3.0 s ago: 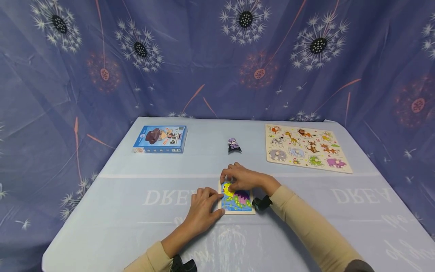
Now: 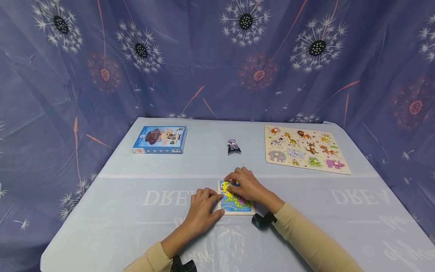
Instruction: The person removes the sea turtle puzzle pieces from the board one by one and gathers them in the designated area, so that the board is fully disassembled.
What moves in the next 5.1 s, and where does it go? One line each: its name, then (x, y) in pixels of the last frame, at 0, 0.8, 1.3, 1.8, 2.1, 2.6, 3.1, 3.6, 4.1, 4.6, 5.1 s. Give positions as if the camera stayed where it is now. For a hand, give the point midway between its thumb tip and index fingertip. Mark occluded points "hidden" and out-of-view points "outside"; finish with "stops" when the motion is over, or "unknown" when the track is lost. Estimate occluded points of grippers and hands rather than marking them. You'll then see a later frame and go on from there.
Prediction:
yellow turtle-head corner puzzle piece: (226, 186) (226, 185) (227, 185) (242, 182) (252, 183) (266, 183) (273, 183) stops
left hand: (223, 206) (223, 206) (223, 206) (223, 206) (223, 206) (224, 206) (223, 206) (223, 206) (223, 206) (231, 208) (234, 209)
right hand: (226, 187) (226, 188) (229, 186) (244, 185) (255, 184) (270, 185) (277, 185) (278, 185) (268, 185) (250, 186) (237, 188)

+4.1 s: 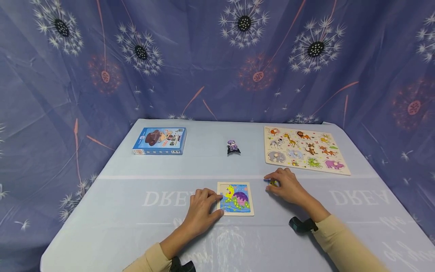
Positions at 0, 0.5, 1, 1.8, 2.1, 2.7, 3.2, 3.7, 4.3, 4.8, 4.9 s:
left hand: (222, 207) (230, 208) stops
right hand: (267, 186) (249, 187) (236, 189) (233, 192) (233, 193) (234, 193) (233, 190) (236, 189) stops

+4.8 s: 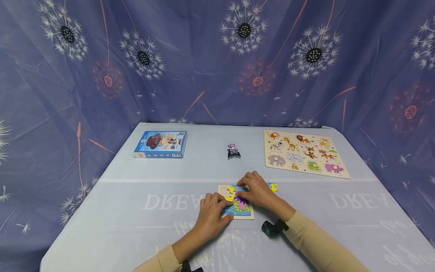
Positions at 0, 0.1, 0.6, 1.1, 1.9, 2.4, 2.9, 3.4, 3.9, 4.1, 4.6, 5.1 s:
blue and yellow edge puzzle piece: (235, 189) (235, 189) (234, 189) (237, 188) (266, 183) (281, 186) (285, 187) (285, 187) (286, 187) (286, 187) (286, 187) hidden
right hand: (237, 191) (237, 192) (237, 192) (239, 190) (270, 186) (287, 188) (291, 189) (291, 189) (286, 188) (276, 191) (255, 192) (244, 193)

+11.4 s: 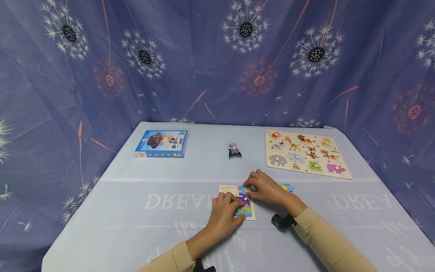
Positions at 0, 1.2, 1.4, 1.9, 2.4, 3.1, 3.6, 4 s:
blue and purple corner puzzle piece: (243, 190) (275, 184) (284, 184) (299, 187) (300, 187) (301, 189) (300, 187) hidden
left hand: (246, 212) (246, 213) (246, 212) (246, 212) (246, 212) (246, 212) (245, 212) (234, 208)
right hand: (245, 193) (280, 185) (289, 186) (305, 189) (306, 190) (306, 190) (297, 187) (272, 194)

